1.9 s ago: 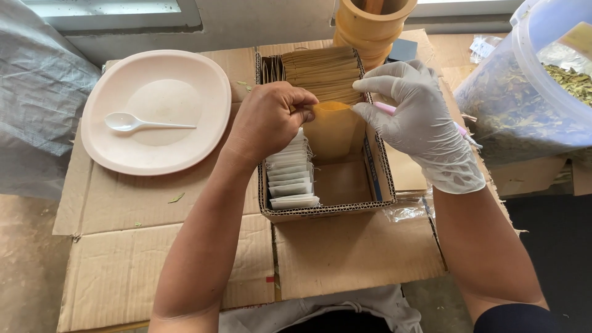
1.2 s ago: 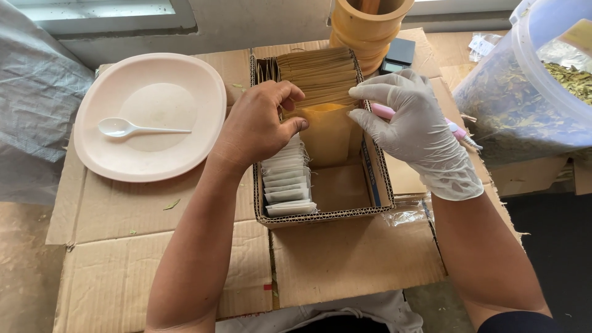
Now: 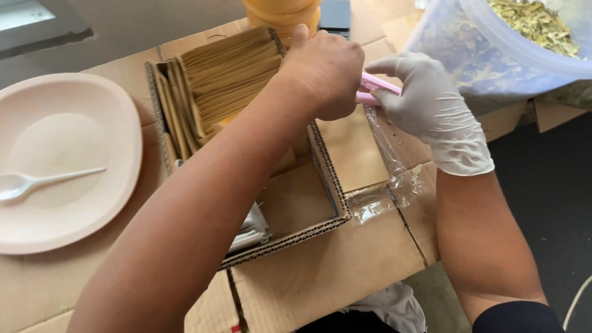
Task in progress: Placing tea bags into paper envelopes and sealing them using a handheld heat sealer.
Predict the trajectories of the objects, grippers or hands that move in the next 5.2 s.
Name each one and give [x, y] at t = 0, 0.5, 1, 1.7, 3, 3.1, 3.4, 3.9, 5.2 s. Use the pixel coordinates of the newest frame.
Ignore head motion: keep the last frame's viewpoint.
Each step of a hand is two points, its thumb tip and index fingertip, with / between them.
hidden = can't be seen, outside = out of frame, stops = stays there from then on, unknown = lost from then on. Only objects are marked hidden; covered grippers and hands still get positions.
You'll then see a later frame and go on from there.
pink handheld heat sealer: [377, 91] [376, 87] [394, 87] [290, 115] [265, 110] [265, 109] [261, 107] [256, 115] [260, 113]
brown paper envelope: [282, 159] [282, 159] [282, 159] hidden [255, 146] [254, 147] [252, 149] [250, 154] [250, 156]
left hand: [358, 92]/[348, 82] [369, 111]/[356, 76] [354, 98]/[350, 72] [267, 148]/[247, 107] [231, 142]/[223, 142] [232, 143]/[226, 137] [231, 148]/[230, 147] [234, 154]/[220, 159] [233, 154]/[212, 162]
right hand: [378, 92]/[367, 69] [379, 104]/[366, 66] [389, 104]/[391, 48] [260, 155]/[234, 104] [259, 132]/[253, 101] [258, 130]/[252, 100] [258, 118]/[251, 104] [251, 133]/[244, 105] [249, 130]/[240, 104]

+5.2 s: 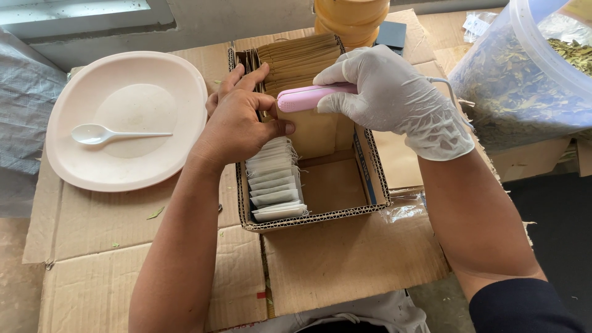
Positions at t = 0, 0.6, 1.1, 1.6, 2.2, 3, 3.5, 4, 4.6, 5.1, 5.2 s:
pink handheld heat sealer: [331, 94] [328, 93] [323, 93] [325, 95] [324, 95] [324, 95] [329, 87] [325, 96] [321, 97] [310, 96] [308, 95]
left hand: [296, 131]/[276, 135] [303, 120]/[284, 73] [313, 114]/[305, 77] [297, 121]/[292, 61] [297, 133]/[280, 67] [296, 129]/[278, 77] [296, 130]/[275, 81] [297, 131]/[273, 73] [294, 103]/[304, 85] [293, 96]/[300, 82] [292, 95]/[298, 83]
right hand: [318, 108]/[313, 87] [316, 98]/[310, 70] [316, 96]/[309, 68] [317, 104]/[306, 56] [315, 107]/[303, 50] [310, 106]/[302, 63] [320, 101]/[311, 35] [315, 111]/[303, 64] [309, 105]/[302, 65] [313, 85]/[350, 107] [309, 82]/[352, 104]

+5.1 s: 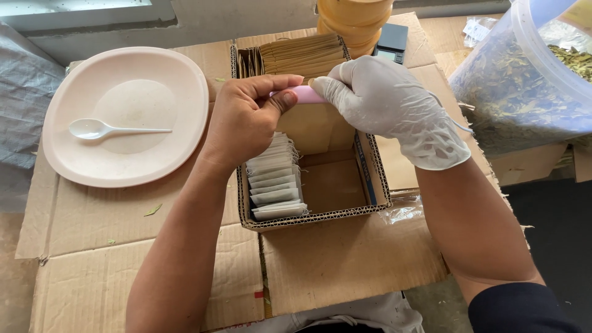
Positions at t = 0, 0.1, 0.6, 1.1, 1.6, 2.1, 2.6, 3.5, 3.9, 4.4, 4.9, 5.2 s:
left hand: [296, 94]/[302, 81] [294, 93]/[301, 81] [295, 101]/[302, 88] [291, 83]/[272, 114] [281, 78]/[276, 122] [284, 78]/[267, 126] [280, 76]/[268, 117] [310, 107]/[286, 104] [289, 83]/[263, 118] [286, 82]/[265, 115] stops
right hand: [316, 84]/[352, 107] [311, 81]/[354, 104] [327, 66]/[346, 93] [325, 62]/[345, 89] [318, 59]/[318, 39] [318, 60]/[318, 43] [323, 55]/[327, 76] [324, 55]/[324, 66] [322, 55]/[319, 55] [319, 55]/[318, 59] stops

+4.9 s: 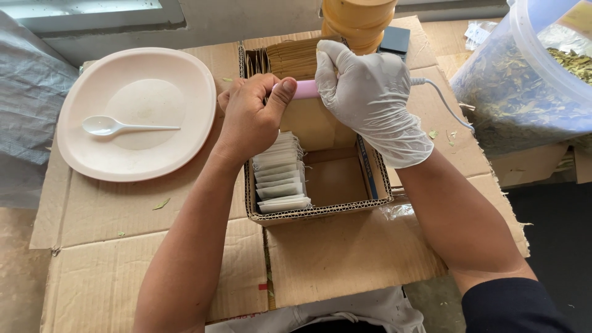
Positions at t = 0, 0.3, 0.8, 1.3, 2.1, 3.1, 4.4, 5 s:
right hand: [326, 54]/[325, 60] [326, 55]/[324, 59] [326, 54]/[327, 63] [327, 53]/[329, 67] [328, 54]/[330, 70] [326, 54]/[333, 74] [328, 54]/[340, 78] [328, 53]/[341, 79]

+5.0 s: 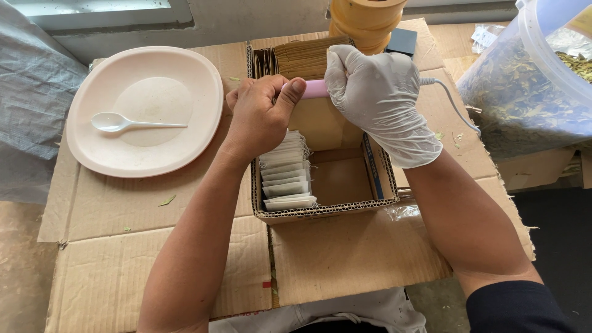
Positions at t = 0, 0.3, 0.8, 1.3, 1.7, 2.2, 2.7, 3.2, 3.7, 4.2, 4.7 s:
pink handheld heat sealer: [321, 88] [321, 88] [321, 89] [321, 88] [321, 87] [323, 85] [333, 85] [350, 71] [403, 62] [482, 54] [471, 66]
left hand: [301, 80]/[282, 112] [301, 81]/[283, 112] [302, 81]/[283, 112] [302, 81]/[283, 112] [301, 81]/[285, 112] [302, 78]/[287, 109] [308, 109]/[290, 76] [310, 109]/[295, 79] [364, 77]/[346, 54] [408, 79]/[396, 53] [408, 82]/[388, 71]
right hand: [337, 53]/[349, 79] [337, 53]/[348, 77] [336, 54]/[349, 80] [337, 53]/[348, 78] [337, 55]/[348, 77] [338, 51]/[349, 76] [349, 51]/[359, 75] [364, 37]/[376, 66] [408, 29]/[409, 58] [431, 85]/[445, 32] [420, 100]/[438, 52]

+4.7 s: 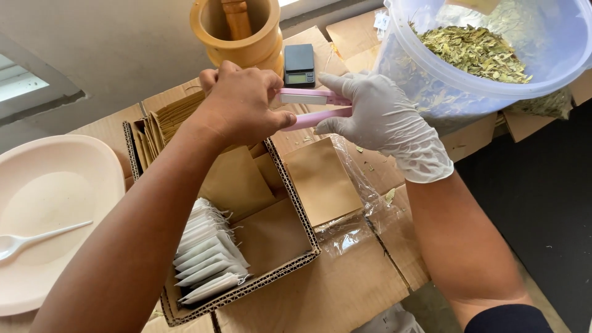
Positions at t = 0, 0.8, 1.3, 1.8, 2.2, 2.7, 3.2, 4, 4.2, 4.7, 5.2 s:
pink handheld heat sealer: [331, 106] [321, 109] [321, 130] [322, 128] [324, 124] [320, 142] stops
brown paper envelope: [237, 183] [237, 183] [237, 183] [237, 183] [237, 183] [237, 183] [237, 183] [235, 187] [232, 187] [218, 164] [225, 178]
left hand: [295, 118]/[275, 110] [288, 123]/[280, 107] [292, 144]/[283, 126] [297, 137]/[288, 129] [302, 140]/[290, 133] [292, 140]/[283, 121] [209, 192]/[199, 156] [204, 189]/[207, 184] [203, 186]/[208, 189] [200, 183]/[184, 148] [176, 178]/[217, 163]
right hand: [317, 129]/[319, 75] [318, 129]/[310, 81] [317, 133]/[297, 117] [323, 135]/[303, 112] [324, 134]/[305, 109] [311, 132]/[281, 103] [247, 179]/[221, 138] [232, 170]/[209, 145] [230, 176]/[204, 156] [219, 150]/[212, 119] [229, 165]/[201, 139]

